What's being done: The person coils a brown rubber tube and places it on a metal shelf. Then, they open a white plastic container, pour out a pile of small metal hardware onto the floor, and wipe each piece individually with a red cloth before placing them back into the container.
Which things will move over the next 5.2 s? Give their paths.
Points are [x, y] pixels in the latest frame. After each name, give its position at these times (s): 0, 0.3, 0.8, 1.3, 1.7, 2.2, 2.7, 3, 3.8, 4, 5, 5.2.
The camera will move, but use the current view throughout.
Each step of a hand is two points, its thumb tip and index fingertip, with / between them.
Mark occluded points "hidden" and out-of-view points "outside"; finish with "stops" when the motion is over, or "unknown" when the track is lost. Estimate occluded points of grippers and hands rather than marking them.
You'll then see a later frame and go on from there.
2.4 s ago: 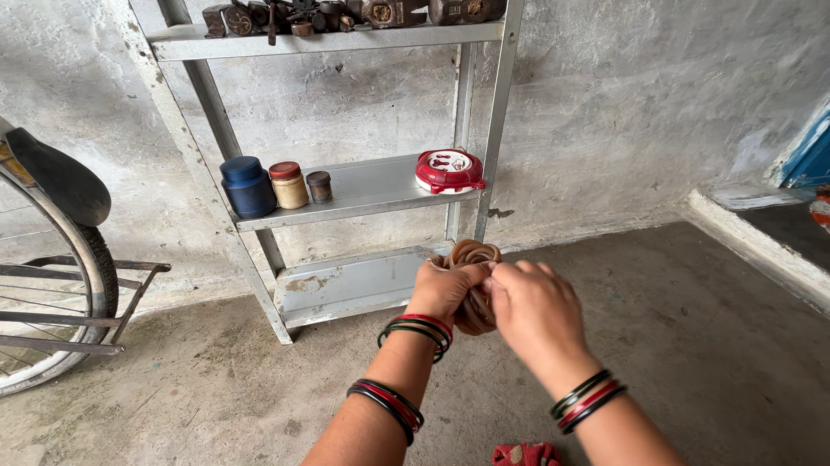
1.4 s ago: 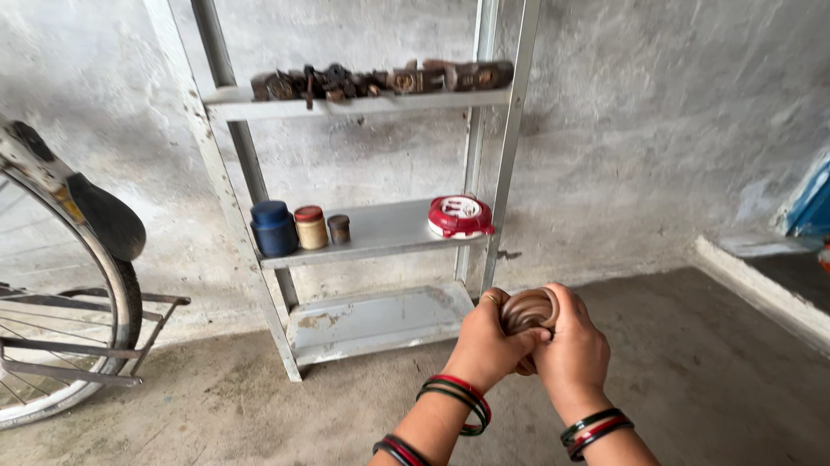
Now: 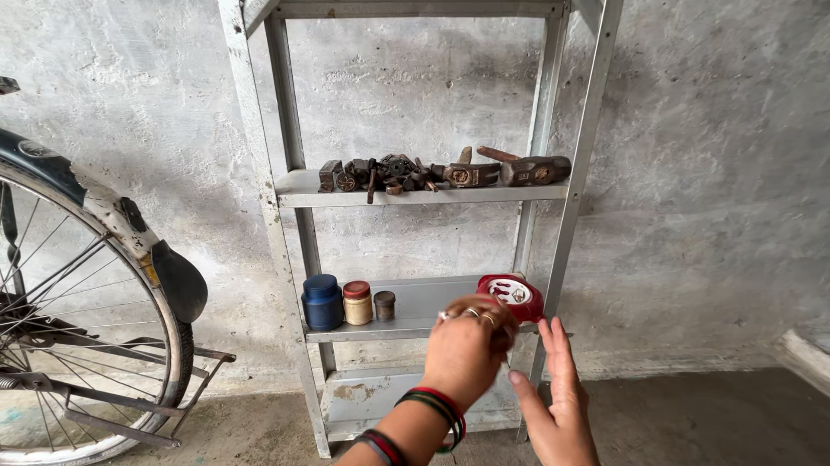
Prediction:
coiled brown rubber tube: [482, 324] [454, 293] [448, 285] [457, 294] [457, 294] [457, 294] [451, 284] [467, 280] [579, 247] [578, 261] [492, 418] [483, 400]
left hand: [498, 355]/[502, 325] [462, 321]/[468, 294] [463, 329]/[457, 282] [542, 352]/[512, 304] [594, 387]/[557, 333] [477, 328]/[483, 284] [467, 309]/[470, 286] [475, 321]/[484, 280] [587, 324]/[596, 248] [589, 336]/[591, 267] [504, 465]/[510, 422] [493, 435]/[498, 403]
right hand: [517, 375]/[552, 320] [530, 403]/[541, 368] [543, 406]/[543, 386] [579, 383]/[576, 369] [618, 389]/[606, 372] [591, 378]/[564, 362] [561, 370]/[539, 370] [577, 358]/[541, 338] [676, 325]/[576, 282] [681, 335]/[587, 290] [573, 436]/[532, 438] [573, 448]/[534, 450]

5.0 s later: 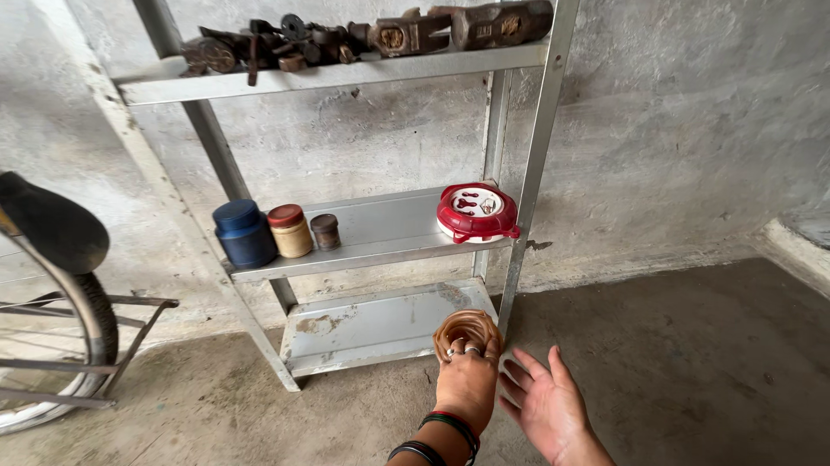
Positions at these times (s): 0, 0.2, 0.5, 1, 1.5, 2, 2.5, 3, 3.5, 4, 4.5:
coiled brown rubber tube: [467, 339] [460, 317] [461, 299] [468, 298] stops
translucent white plastic container: hidden hidden hidden hidden hidden outside outside outside [532, 465] [445, 443] [426, 439]
round red lid: hidden hidden hidden hidden hidden outside outside outside [561, 460] [468, 437] outside
left hand: [483, 385]/[488, 339] [471, 350]/[477, 318] [474, 327]/[478, 301] [493, 342]/[497, 306] [667, 444]/[647, 397] outside outside outside [505, 400]/[502, 411] [448, 374]/[448, 380] [474, 401]/[467, 401]
right hand: [558, 350]/[513, 353] [558, 358]/[516, 361] [560, 357]/[521, 358] [586, 347]/[546, 341] [724, 424]/[684, 401] outside outside outside [619, 426]/[599, 433] [464, 389]/[464, 373] [474, 383]/[481, 392]

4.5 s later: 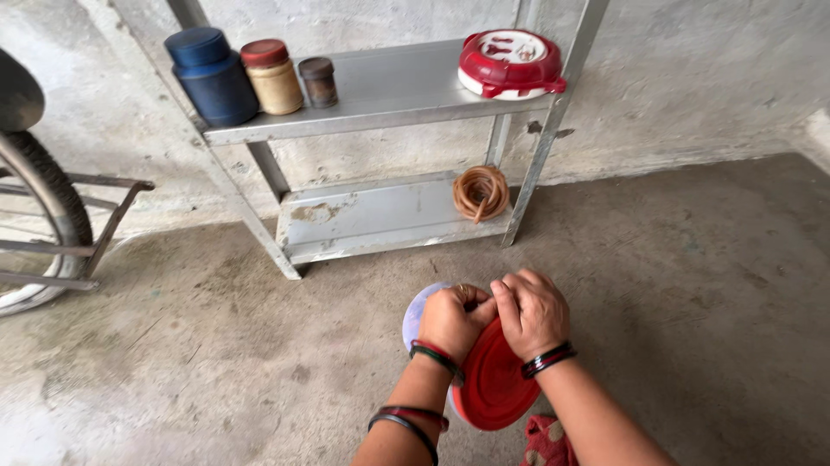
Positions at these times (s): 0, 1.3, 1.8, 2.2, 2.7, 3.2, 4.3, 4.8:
translucent white plastic container: [444, 334] [471, 353] [445, 332] [447, 336] [463, 330] [430, 342] [407, 335] [444, 317]
round red lid: [499, 366] [485, 365] [584, 288] [586, 332] [603, 333] stops
pile of small metal hardware: hidden hidden [439, 340] [437, 344] [429, 353] [420, 362] [486, 396] [486, 396]
left hand: [497, 296]/[487, 296] [488, 289]/[464, 294] [414, 276]/[402, 293] [423, 295]/[411, 301] [442, 272]/[433, 293] [340, 317]/[368, 323] [396, 275]/[370, 267] [385, 267]/[374, 243]
right hand: [499, 275]/[505, 286] [519, 328]/[529, 310] [606, 321]/[617, 305] [555, 340]/[570, 332] [427, 341]/[444, 340] [457, 303]/[460, 311] [465, 322]/[465, 335] [485, 281]/[481, 274]

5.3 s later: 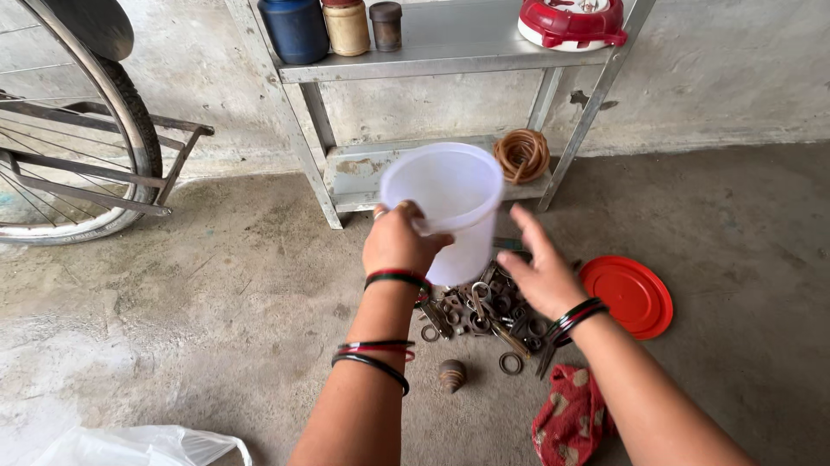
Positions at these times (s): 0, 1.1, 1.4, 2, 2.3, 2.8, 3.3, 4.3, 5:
translucent white plastic container: [444, 211] [326, 270] stops
red spotted cloth: [571, 414] [571, 414] [579, 428] [641, 137] [708, 173] [734, 151] [527, 99] [519, 129] [475, 126]
brown and yellow metal plumb bob: [451, 375] hidden hidden hidden hidden hidden hidden [417, 118] hidden
left hand: [451, 244]/[420, 222] [450, 371]/[451, 351] [461, 342]/[443, 341] [599, 152]/[579, 181] outside/[682, 45] [704, 65]/[613, 106] [490, 112]/[484, 147] [385, 113]/[421, 126] [460, 130]/[486, 188]
right hand: [500, 257]/[513, 209] [503, 367]/[500, 347] [569, 441]/[576, 386] [643, 148]/[616, 144] [758, 48]/[649, 58] [735, 38]/[630, 81] [532, 123]/[525, 125] [581, 81]/[552, 77] [490, 135]/[488, 124]

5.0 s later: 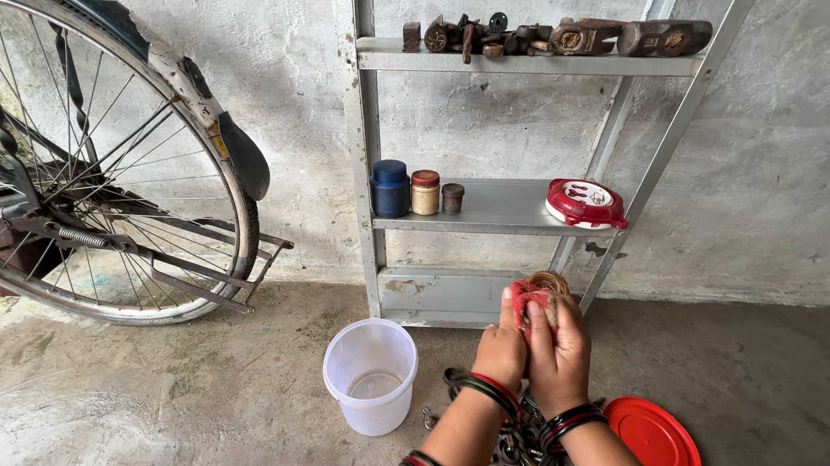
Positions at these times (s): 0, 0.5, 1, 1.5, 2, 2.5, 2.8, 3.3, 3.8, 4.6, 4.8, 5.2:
red spotted cloth: [528, 306] [505, 372] [475, 368] [465, 377] [485, 374] [496, 387] [499, 372] [515, 381] [515, 328] [474, 334] [467, 354] [477, 370]
brown and yellow metal plumb bob: hidden hidden [388, 333] [379, 358] [371, 382] stops
flat metal hinge plate: [465, 430] [465, 430] [465, 430] [465, 430] [465, 430] [470, 416] [473, 408] [492, 329] [458, 329] [417, 330] [384, 348] [384, 336]
left hand: [508, 287]/[523, 325] [522, 344]/[485, 331] [400, 355]/[398, 341] [394, 388]/[394, 383] [426, 322]/[420, 318] [455, 416]/[439, 410] [466, 387]/[458, 386] [478, 313]/[474, 311] [500, 306]/[502, 303] [389, 317]/[409, 321] [379, 331]/[379, 341] [391, 353]/[378, 343]
right hand: [534, 304]/[531, 292] [510, 337]/[495, 342] [490, 333]/[470, 345] [477, 345]/[464, 354] [499, 343]/[487, 351] [504, 357]/[495, 361] [505, 347]/[495, 350] [528, 375]/[521, 348] [524, 323]/[516, 300] [495, 314]/[487, 307] [484, 332]/[473, 332] [493, 347]/[478, 350]

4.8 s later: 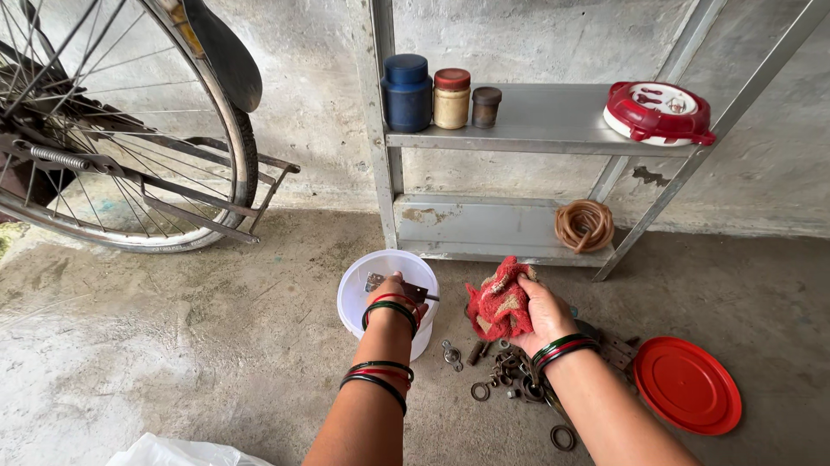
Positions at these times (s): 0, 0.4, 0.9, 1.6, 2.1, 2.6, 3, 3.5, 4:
red spotted cloth: [501, 300] [511, 318] [549, 322] [540, 327] [531, 337] [532, 339] [507, 314] [495, 319] [503, 331]
flat metal hinge plate: [402, 289] [402, 276] [407, 313] stops
left hand: [397, 271]/[397, 282] [411, 295]/[396, 284] [463, 279]/[454, 265] [488, 346]/[489, 331] [526, 316]/[524, 316] [526, 298]/[530, 312] [502, 278]/[490, 280] [435, 293]/[440, 287] [470, 342]/[469, 338]
right hand: [520, 275]/[506, 274] [530, 291]/[510, 294] [568, 296]/[550, 298] [556, 303]/[541, 303] [540, 312]/[534, 301] [542, 312]/[544, 299] [530, 284]/[518, 275] [517, 290]/[509, 293] [511, 308]/[505, 303]

